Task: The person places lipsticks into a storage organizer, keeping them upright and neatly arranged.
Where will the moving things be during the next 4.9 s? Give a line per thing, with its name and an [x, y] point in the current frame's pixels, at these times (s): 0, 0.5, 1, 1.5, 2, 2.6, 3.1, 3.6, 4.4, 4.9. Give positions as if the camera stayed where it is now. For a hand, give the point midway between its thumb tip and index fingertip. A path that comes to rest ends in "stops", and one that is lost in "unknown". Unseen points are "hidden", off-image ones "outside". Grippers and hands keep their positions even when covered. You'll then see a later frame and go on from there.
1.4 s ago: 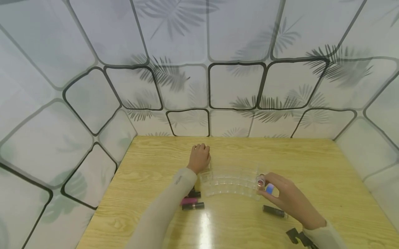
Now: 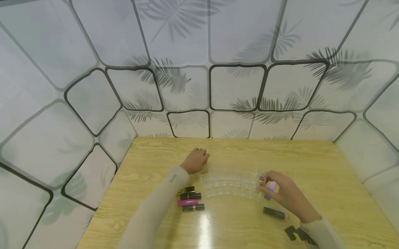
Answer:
rose-gold lipstick with clear cap: [262, 180] [261, 177] [260, 171] [256, 172] [254, 173] [253, 175] stops
right hand: [260, 185] [259, 182] [258, 176] [254, 175] [251, 177] stops

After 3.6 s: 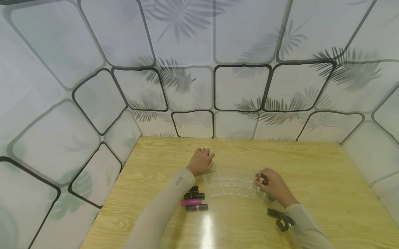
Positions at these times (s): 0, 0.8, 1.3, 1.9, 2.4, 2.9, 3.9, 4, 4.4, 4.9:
right hand: [255, 181] [255, 180] [255, 180] [261, 174] [274, 179] [277, 195] [276, 202] [276, 201] [274, 192] [272, 189]

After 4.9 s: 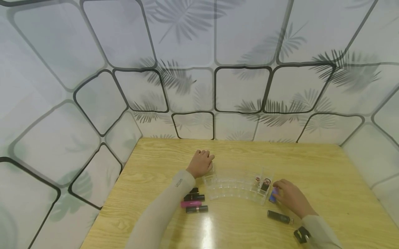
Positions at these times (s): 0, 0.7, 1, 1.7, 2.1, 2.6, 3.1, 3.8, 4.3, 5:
pink and blue gradient lipstick: [275, 194] [276, 195] [278, 195] [279, 192] [279, 190] [279, 190] [279, 189] [280, 185] [286, 178] [274, 171]
right hand: [272, 190] [272, 193] [274, 194] [275, 188] [275, 187] [276, 189] [277, 190] [277, 187] [283, 178] [271, 170]

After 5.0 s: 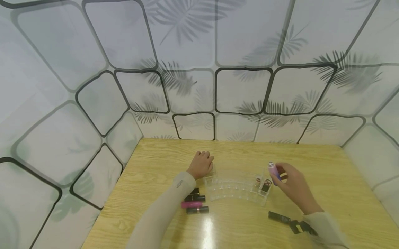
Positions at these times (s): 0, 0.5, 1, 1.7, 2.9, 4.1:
pink and blue gradient lipstick: [274, 172] [263, 172] [256, 173] [251, 174] [249, 177] [250, 180]
right hand: [272, 171] [262, 170] [254, 170] [249, 171] [247, 177] [249, 180]

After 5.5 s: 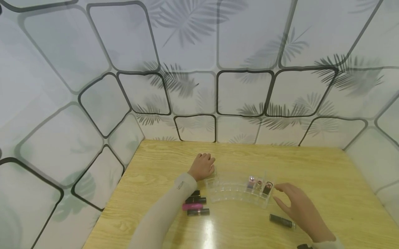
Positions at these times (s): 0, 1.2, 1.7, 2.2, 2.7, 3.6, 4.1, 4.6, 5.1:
black lipstick with clear end: [282, 221] [282, 221] [280, 221] [281, 221] [281, 221] [281, 210] [281, 197] [272, 188] [260, 183]
right hand: [272, 191] [277, 219] [276, 222] [277, 223] [277, 222] [278, 212] [277, 198] [269, 189] [257, 184]

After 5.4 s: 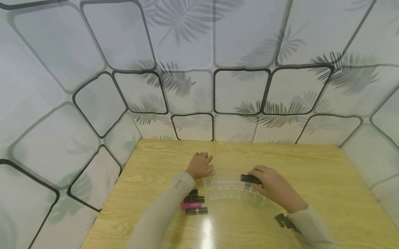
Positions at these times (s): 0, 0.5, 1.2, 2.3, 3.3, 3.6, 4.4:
black lipstick with clear end: [252, 179] [251, 179] [250, 181] [251, 181] [250, 178] [250, 177] [247, 170]
left hand: [211, 162] [211, 160] [240, 176] [243, 183] [248, 186] [234, 177] [209, 156]
right hand: [249, 180] [248, 180] [247, 182] [252, 183] [248, 179] [249, 177] [245, 169]

